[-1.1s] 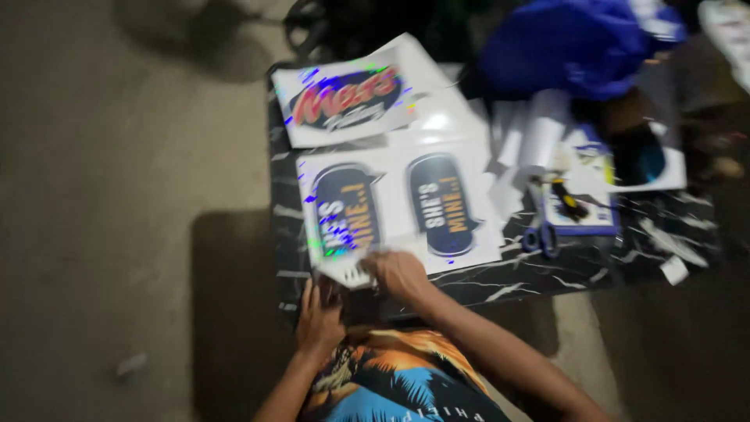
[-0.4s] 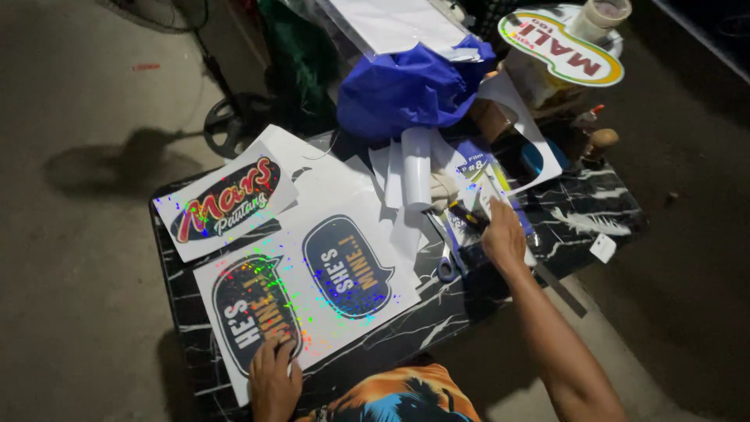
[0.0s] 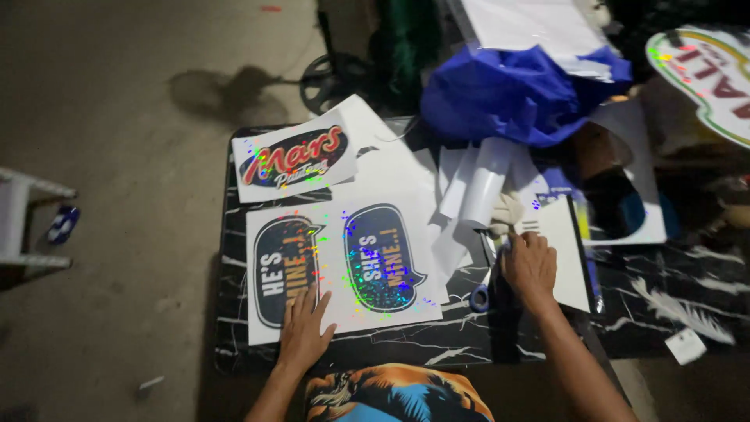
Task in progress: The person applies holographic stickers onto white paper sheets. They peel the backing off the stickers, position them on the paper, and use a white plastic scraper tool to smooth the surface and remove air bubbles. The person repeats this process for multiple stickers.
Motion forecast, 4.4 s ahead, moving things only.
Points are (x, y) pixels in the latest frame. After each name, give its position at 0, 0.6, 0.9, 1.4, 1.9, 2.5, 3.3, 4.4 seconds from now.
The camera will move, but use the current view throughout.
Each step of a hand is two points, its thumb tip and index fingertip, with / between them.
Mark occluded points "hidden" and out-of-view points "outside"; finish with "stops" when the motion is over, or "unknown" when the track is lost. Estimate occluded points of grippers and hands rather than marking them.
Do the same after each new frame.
white plastic scraper: (559, 250) (550, 249) (550, 249) (550, 249) (547, 243) (584, 236) (590, 224) (590, 224)
black and yellow utility knife: (531, 252) (531, 252) (531, 252) (531, 252) (531, 252) (531, 252) (549, 239) (321, 222)
left hand: (333, 326)/(327, 289) (325, 327)/(326, 293) (280, 303)/(262, 284) (268, 308)/(252, 291) (263, 308)/(249, 291) (305, 302)/(297, 287) (397, 319)/(396, 291) (319, 287)/(328, 236)
right hand: (506, 252)/(512, 235) (507, 239)/(514, 233) (504, 251)/(513, 241) (490, 261)/(501, 256) (507, 268)/(565, 240) (608, 240)/(614, 229) (541, 250)/(550, 245) (336, 239)/(342, 210)

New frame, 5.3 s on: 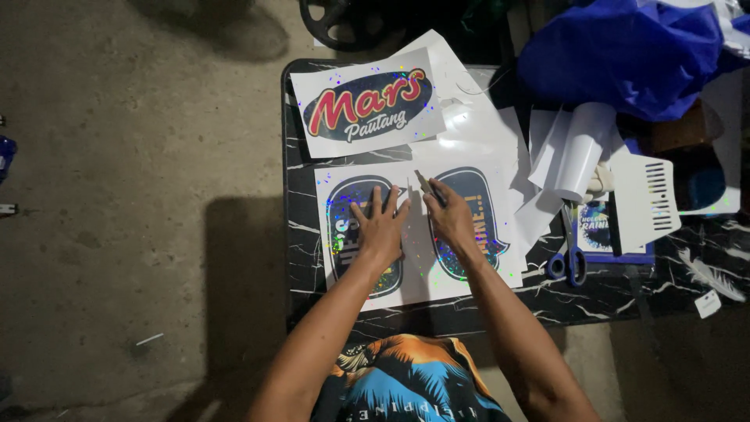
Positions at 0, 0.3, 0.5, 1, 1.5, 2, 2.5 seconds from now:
black and yellow utility knife: (429, 190) (431, 190) (431, 189) (424, 190) (433, 181) (420, 174) (422, 174)
left hand: (396, 248)/(409, 202) (397, 241)/(409, 201) (399, 238)/(410, 200) (395, 242)/(407, 205) (402, 239)/(408, 204) (394, 240)/(400, 220) (393, 238)/(402, 195)
right hand: (426, 196)/(434, 180) (430, 196)/(431, 182) (431, 194)/(435, 179) (427, 197)/(427, 181) (430, 196)/(438, 170) (421, 191)/(427, 163) (422, 189)/(428, 162)

